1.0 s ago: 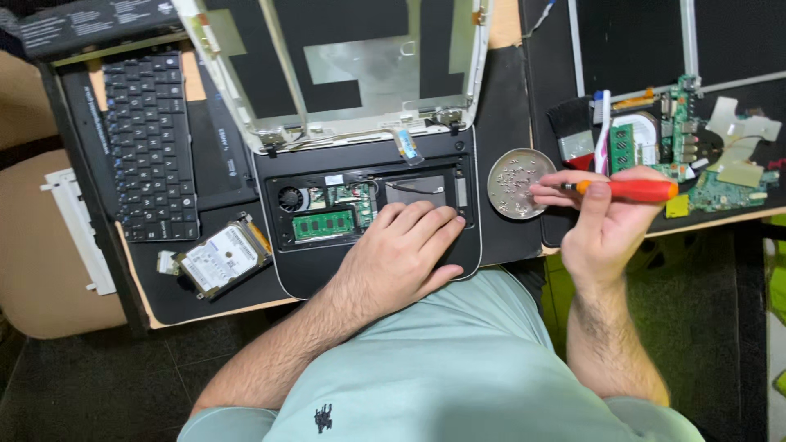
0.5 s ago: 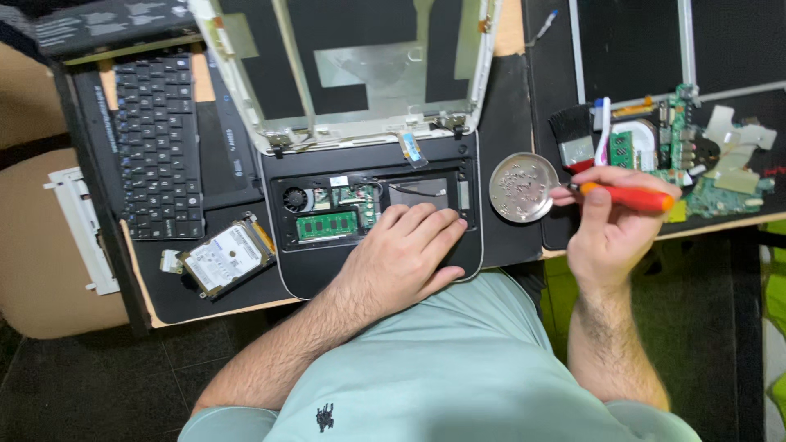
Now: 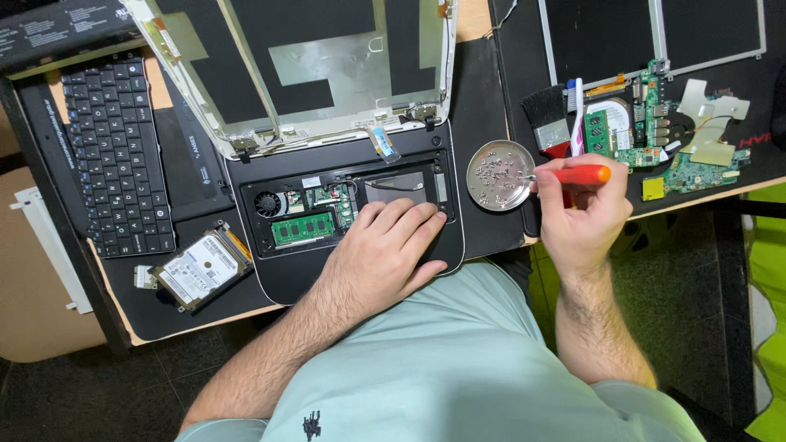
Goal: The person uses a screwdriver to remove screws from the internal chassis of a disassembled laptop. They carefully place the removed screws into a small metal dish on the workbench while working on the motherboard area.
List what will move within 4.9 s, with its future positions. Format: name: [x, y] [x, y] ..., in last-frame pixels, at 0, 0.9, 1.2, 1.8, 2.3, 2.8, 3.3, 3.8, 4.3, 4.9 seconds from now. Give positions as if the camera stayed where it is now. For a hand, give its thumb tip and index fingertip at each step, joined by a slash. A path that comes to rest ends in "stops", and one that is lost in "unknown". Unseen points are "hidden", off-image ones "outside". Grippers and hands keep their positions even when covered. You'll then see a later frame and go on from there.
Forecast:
orange-red handled screwdriver: [575, 176] [512, 207] [483, 218] [482, 227] [481, 229] [471, 229] [469, 230] [498, 154] [480, 144] [469, 146]
left hand: [447, 262]/[442, 217] [430, 244]/[427, 208] [419, 237]/[414, 208] [416, 235]/[418, 229] [417, 236]/[416, 233] [415, 233]/[416, 232] [416, 232]/[418, 228] [429, 244]/[421, 213] [429, 244]/[419, 220] [428, 245]/[419, 221]
right hand: [541, 164]/[570, 165] [495, 211]/[511, 191] [473, 221]/[490, 202] [466, 229]/[483, 215] [452, 232]/[475, 223] [446, 240]/[498, 208] [441, 236]/[504, 207] [471, 162]/[536, 124] [463, 150]/[511, 116] [452, 151]/[492, 121]

